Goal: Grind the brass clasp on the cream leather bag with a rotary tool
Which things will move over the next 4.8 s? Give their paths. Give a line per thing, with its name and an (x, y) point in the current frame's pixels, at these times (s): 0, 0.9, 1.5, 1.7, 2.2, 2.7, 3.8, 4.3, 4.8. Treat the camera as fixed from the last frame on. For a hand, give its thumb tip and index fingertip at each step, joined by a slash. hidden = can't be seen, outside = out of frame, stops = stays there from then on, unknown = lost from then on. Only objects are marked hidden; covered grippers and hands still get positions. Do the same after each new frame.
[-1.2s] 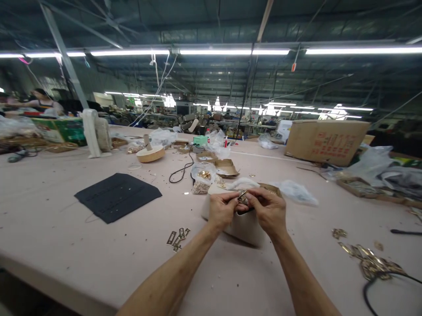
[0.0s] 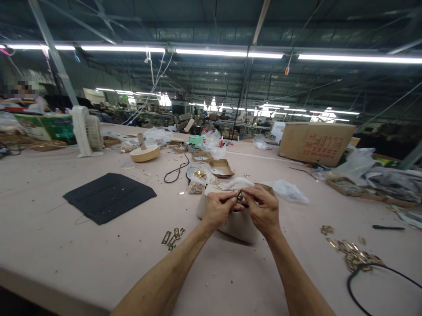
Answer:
cream leather bag: (237, 224) (236, 225) (237, 226) (236, 226) (239, 227) (242, 225) (234, 232) (238, 240) (236, 234)
left hand: (240, 197)/(241, 192) (240, 198)/(239, 192) (239, 199)/(238, 194) (239, 199)/(239, 195) (242, 201)/(242, 193) (246, 202)/(248, 200) (237, 194)/(238, 198) (243, 201)/(243, 202) (246, 202)/(244, 197)
right hand: (246, 193)/(242, 191) (244, 194)/(240, 190) (243, 195)/(240, 191) (242, 195)/(239, 192) (243, 195)/(244, 191) (244, 195)/(244, 193) (260, 220)/(250, 198) (244, 194)/(242, 193) (244, 194)/(242, 194)

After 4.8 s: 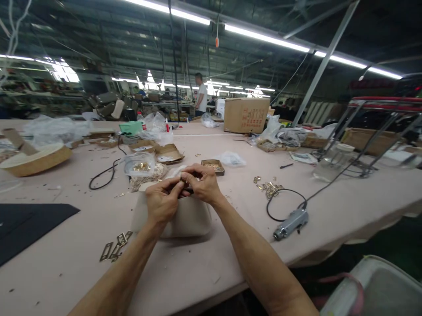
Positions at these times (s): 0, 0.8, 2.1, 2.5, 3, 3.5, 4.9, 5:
cream leather bag: (181, 215) (180, 214) (185, 211) (189, 210) stops
grey corded rotary tool: (291, 225) (292, 225) hidden (254, 183) stops
right hand: (183, 175)/(182, 176) (283, 218)/(300, 220) unknown

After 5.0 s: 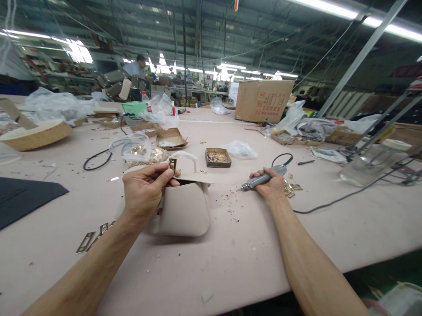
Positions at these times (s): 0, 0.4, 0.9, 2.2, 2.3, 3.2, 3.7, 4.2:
cream leather bag: (178, 207) (178, 208) (178, 207) (165, 217) (165, 217) (165, 219) (166, 214) (171, 209)
rectangular brass clasp: (172, 164) (172, 164) (173, 165) (167, 169) (166, 169) (168, 172) (168, 165) (168, 165)
grey corded rotary tool: (263, 179) (263, 179) (264, 179) (203, 134) (199, 134) (178, 153) (270, 124) (264, 171)
left hand: (176, 170)/(172, 167) (177, 170)/(173, 167) (177, 170)/(174, 167) (167, 175)/(173, 179) (166, 175)/(173, 179) (166, 176)/(173, 182) (167, 173)/(174, 174) (172, 171)/(174, 170)
right hand: (264, 170)/(267, 171) (263, 170)/(267, 171) (264, 170)/(267, 171) (181, 120)/(194, 132) (179, 121)/(189, 133) (129, 149)/(158, 165) (264, 112)/(266, 127) (267, 163)/(271, 166)

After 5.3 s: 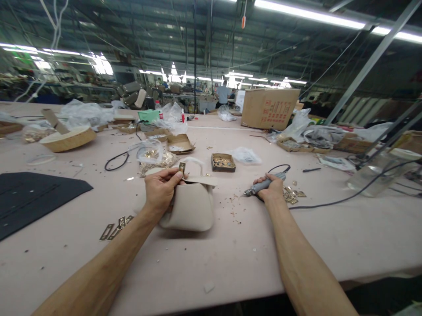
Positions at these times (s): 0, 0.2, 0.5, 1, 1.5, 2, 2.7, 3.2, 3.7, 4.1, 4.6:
cream leather bag: (186, 205) (186, 205) (186, 205) (186, 205) (186, 205) (187, 208) (181, 211) stops
grey corded rotary tool: (265, 184) (265, 184) (265, 185) (264, 184) (264, 184) (271, 180) (228, 153) (198, 156) (187, 165) (198, 155) (200, 157)
right hand: (265, 175)/(268, 177) (265, 175)/(268, 177) (265, 175)/(268, 177) (265, 172)/(268, 177) (264, 174)/(267, 177) (269, 171)/(273, 173) (221, 140)/(227, 150) (183, 146)/(190, 151) (166, 157)/(174, 164) (185, 146)/(191, 152) (188, 147)/(194, 152)

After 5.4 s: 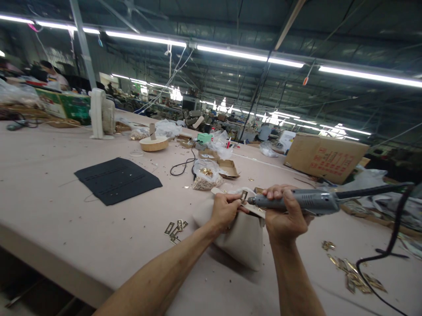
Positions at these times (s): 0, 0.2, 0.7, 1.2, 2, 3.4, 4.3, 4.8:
cream leather bag: (238, 237) (239, 236) (239, 236) (239, 237) (240, 236) (240, 237) (242, 245) (242, 242)
rectangular brass clasp: (244, 197) (245, 196) (245, 196) (244, 197) (245, 196) (244, 197) (240, 210) (241, 202)
grey corded rotary tool: (296, 202) (297, 202) (297, 202) (298, 202) (300, 203) (316, 210) (303, 210) (298, 206)
left hand: (243, 202)/(248, 200) (246, 202)/(250, 198) (247, 202)/(250, 199) (248, 202)/(250, 198) (249, 202)/(250, 197) (247, 200)/(246, 200) (241, 212)/(241, 213) (241, 204)/(243, 203)
right hand: (287, 194)/(286, 195) (288, 193)/(286, 195) (289, 193)/(286, 197) (291, 192)/(289, 195) (294, 192)/(290, 199) (319, 201)/(311, 203) (314, 203)/(306, 207) (306, 199)/(299, 203)

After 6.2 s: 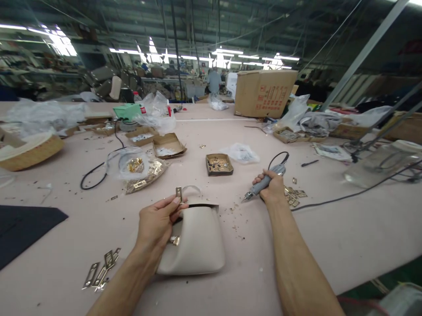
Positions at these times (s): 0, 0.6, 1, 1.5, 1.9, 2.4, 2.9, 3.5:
cream leather bag: (191, 239) (191, 240) (191, 240) (191, 240) (192, 239) (184, 245) stops
grey corded rotary tool: (264, 183) (262, 185) (261, 185) (260, 185) (266, 185) (248, 170) (199, 182) (197, 184)
right hand: (263, 172)/(267, 174) (260, 174)/(264, 177) (259, 174)/(263, 178) (259, 173)/(263, 177) (265, 172)/(268, 175) (250, 162)/(253, 167) (187, 175)/(193, 177) (191, 177)/(192, 178)

